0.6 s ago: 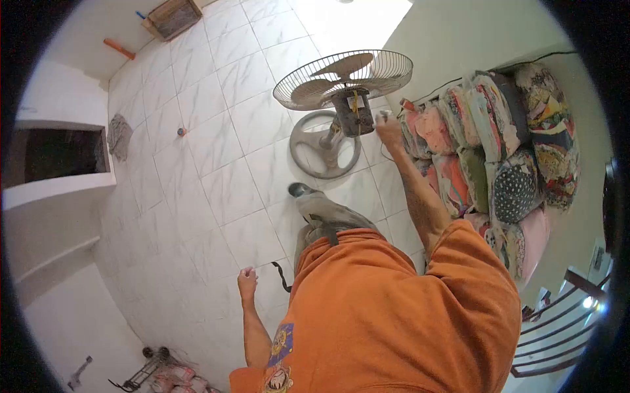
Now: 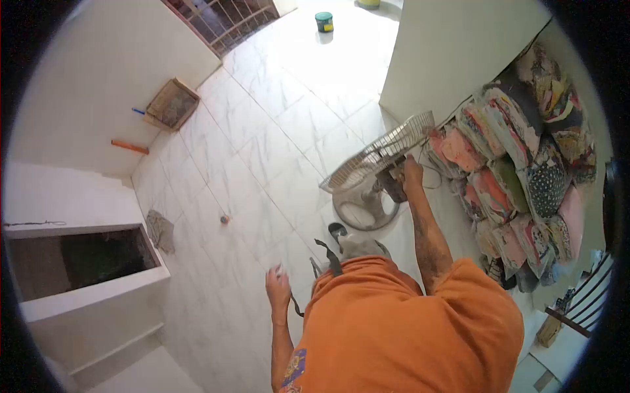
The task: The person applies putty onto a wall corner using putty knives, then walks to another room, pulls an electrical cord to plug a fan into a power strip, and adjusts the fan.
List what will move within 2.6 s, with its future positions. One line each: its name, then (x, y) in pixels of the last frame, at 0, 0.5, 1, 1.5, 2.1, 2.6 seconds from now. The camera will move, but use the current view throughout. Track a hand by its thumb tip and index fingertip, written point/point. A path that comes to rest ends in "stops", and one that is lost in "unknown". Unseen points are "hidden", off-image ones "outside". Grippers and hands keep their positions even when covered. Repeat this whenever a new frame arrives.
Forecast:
pedestal fan with wire guard: (381, 171) (383, 161) (368, 147) (382, 162) (346, 44) hidden
left hand: (286, 273)/(279, 265) (372, 163)/(379, 136) (308, 138)/(312, 109) (263, 96)/(265, 82) (224, 94)/(225, 100) (262, 21)/(260, 25)
right hand: (407, 153)/(402, 160) (412, 160)/(407, 165) (417, 163)/(412, 167) (423, 167)/(421, 169) (354, 15)/(356, 21) (326, 34)/(325, 36)

